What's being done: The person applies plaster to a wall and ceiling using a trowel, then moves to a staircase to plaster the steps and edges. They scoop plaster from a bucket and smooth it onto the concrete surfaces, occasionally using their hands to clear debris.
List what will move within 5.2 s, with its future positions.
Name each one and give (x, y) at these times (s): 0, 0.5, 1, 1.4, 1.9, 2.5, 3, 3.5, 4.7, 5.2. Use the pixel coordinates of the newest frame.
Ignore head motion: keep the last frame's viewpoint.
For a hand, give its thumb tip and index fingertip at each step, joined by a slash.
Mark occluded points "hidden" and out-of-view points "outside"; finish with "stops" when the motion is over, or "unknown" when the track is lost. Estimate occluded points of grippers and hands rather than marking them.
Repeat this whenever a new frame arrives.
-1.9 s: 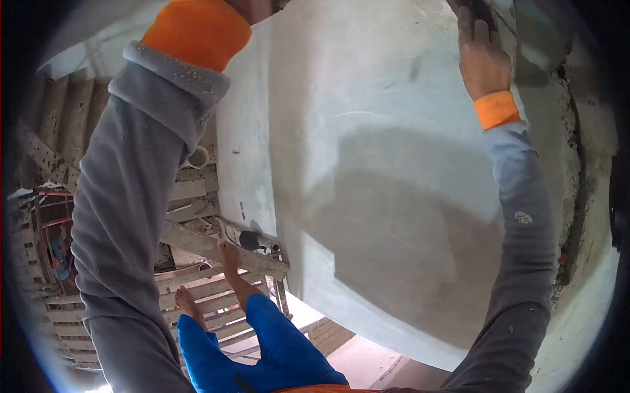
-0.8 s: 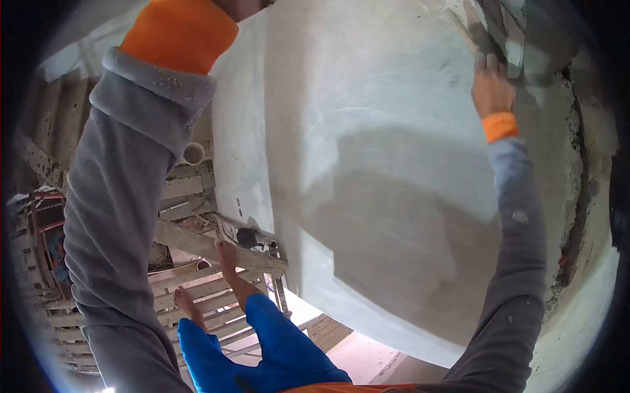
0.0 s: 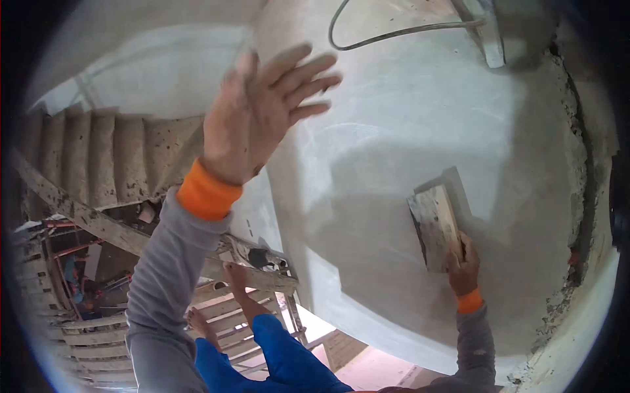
rectangular plastering trowel with wooden grip: (435, 226) (436, 241) (434, 241) (431, 241) (393, 158) outside hidden outside (454, 28) (448, 21)
left hand: (238, 54)/(311, 50) outside unknown
right hand: (452, 248)/(458, 233) (458, 263)/(460, 246) (454, 260)/(458, 245) (449, 258)/(453, 242) (426, 224)/(435, 180) unknown

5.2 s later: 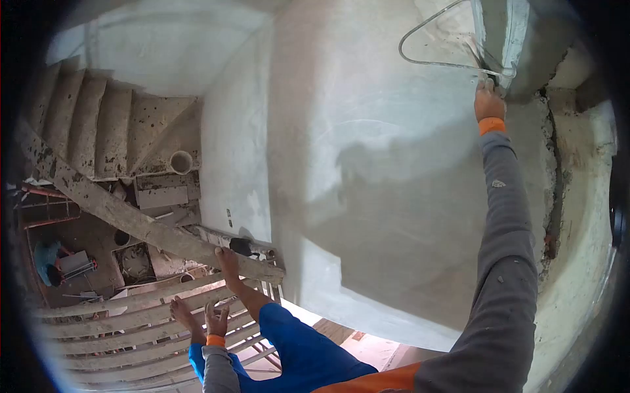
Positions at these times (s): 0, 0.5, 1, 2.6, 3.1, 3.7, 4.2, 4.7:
rectangular plastering trowel with wooden grip: (479, 63) (477, 63) (474, 68) hidden hidden (297, 289) hidden hidden
right hand: (481, 90)/(484, 83) (478, 93)/(479, 81) (473, 100)/(473, 91) unknown

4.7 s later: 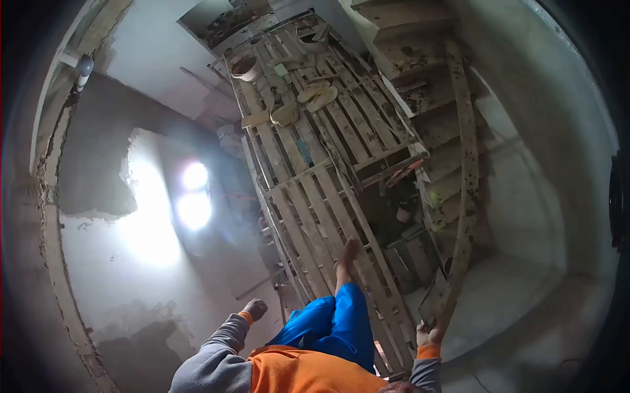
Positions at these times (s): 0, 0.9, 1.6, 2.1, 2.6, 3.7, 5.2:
rectangular plastering trowel with wooden grip: (433, 298) (434, 218) (378, 156) (364, 139) (364, 138) (335, 64) (302, 72)
left hand: (265, 308)/(265, 309) (263, 227)/(263, 226) (244, 155)/(245, 155) (242, 149)/(242, 149) (236, 123)/(236, 124) (222, 90)/(223, 92) (246, 74)/(248, 74)
right hand: (437, 315)/(435, 313) (437, 229)/(435, 227) (375, 164)/(372, 164) (359, 146)/(361, 148) (363, 141)/(362, 144) (317, 66)/(321, 71) (304, 78)/(311, 71)

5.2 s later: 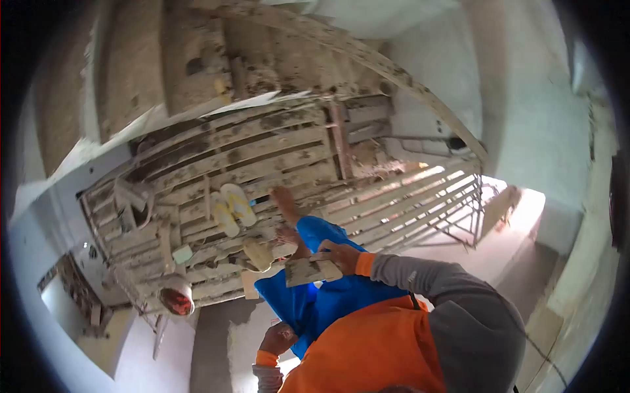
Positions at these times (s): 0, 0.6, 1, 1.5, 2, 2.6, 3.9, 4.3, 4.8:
rectangular plastering trowel with wooden grip: (313, 270) (312, 231) (278, 198) (226, 115) (253, 99) (338, 111) hidden hidden hidden
left hand: (296, 336)/(292, 333) (278, 348)/(276, 349) (249, 319)/(250, 318) (86, 115)/(73, 120) (79, 119)/(73, 119) (77, 120)/(75, 118) (85, 123)/(75, 115) stops
right hand: (325, 268)/(313, 258) (318, 255)/(310, 240) (280, 223)/(278, 214) (225, 137)/(224, 138) (244, 116)/(245, 114) (310, 124)/(325, 118) unknown

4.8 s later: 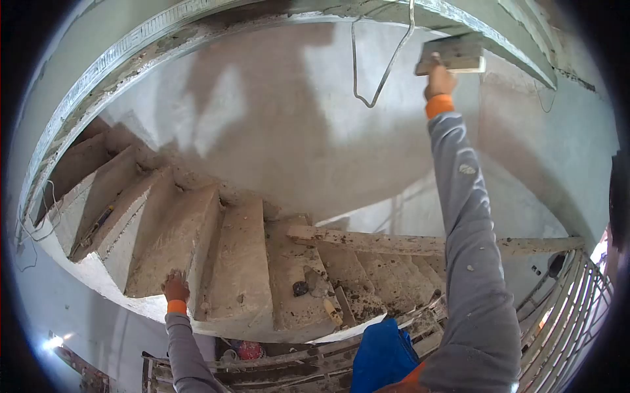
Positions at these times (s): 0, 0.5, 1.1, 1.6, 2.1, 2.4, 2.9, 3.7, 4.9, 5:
rectangular plastering trowel with wooden grip: (451, 55) (410, 40) (337, 292) (321, 332) (319, 333) (320, 335) (320, 334) (313, 324) stops
left hand: (186, 286)/(178, 271) (186, 285)/(183, 272) (181, 282)/(173, 270) (185, 282)/(173, 271) (184, 281)/(175, 271) (171, 286)/(166, 273) (182, 283)/(173, 273) stops
right hand: (433, 53)/(439, 51) (385, 51)/(388, 48) (329, 305)/(333, 301) (316, 340)/(323, 342) (321, 342)/(323, 343) (320, 343)/(323, 343) (317, 341)/(323, 342) (314, 336)/(321, 334) (316, 338)/(327, 342) (316, 336)/(323, 340)

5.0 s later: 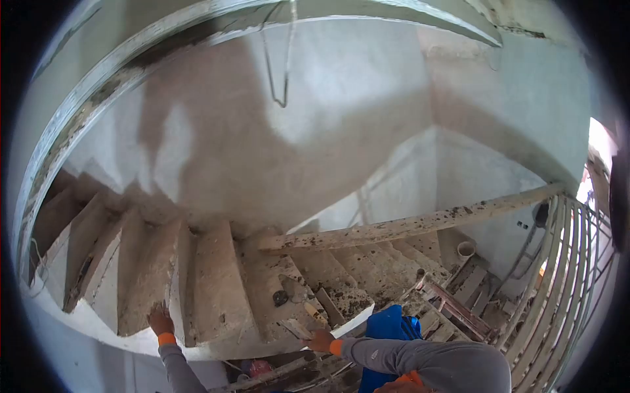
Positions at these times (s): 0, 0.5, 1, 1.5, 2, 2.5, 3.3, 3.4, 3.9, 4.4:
rectangular plastering trowel with wooden grip: (296, 330) (300, 335) (298, 334) (297, 339) stops
right hand: (300, 341)/(310, 342) (304, 343)/(316, 345) (298, 342)/(302, 336) (297, 346)/(302, 329) (295, 348)/(298, 343) (296, 348)/(299, 344) (290, 348)/(295, 346) (292, 347)/(298, 346) (297, 343)/(302, 337) (292, 346)/(299, 344)

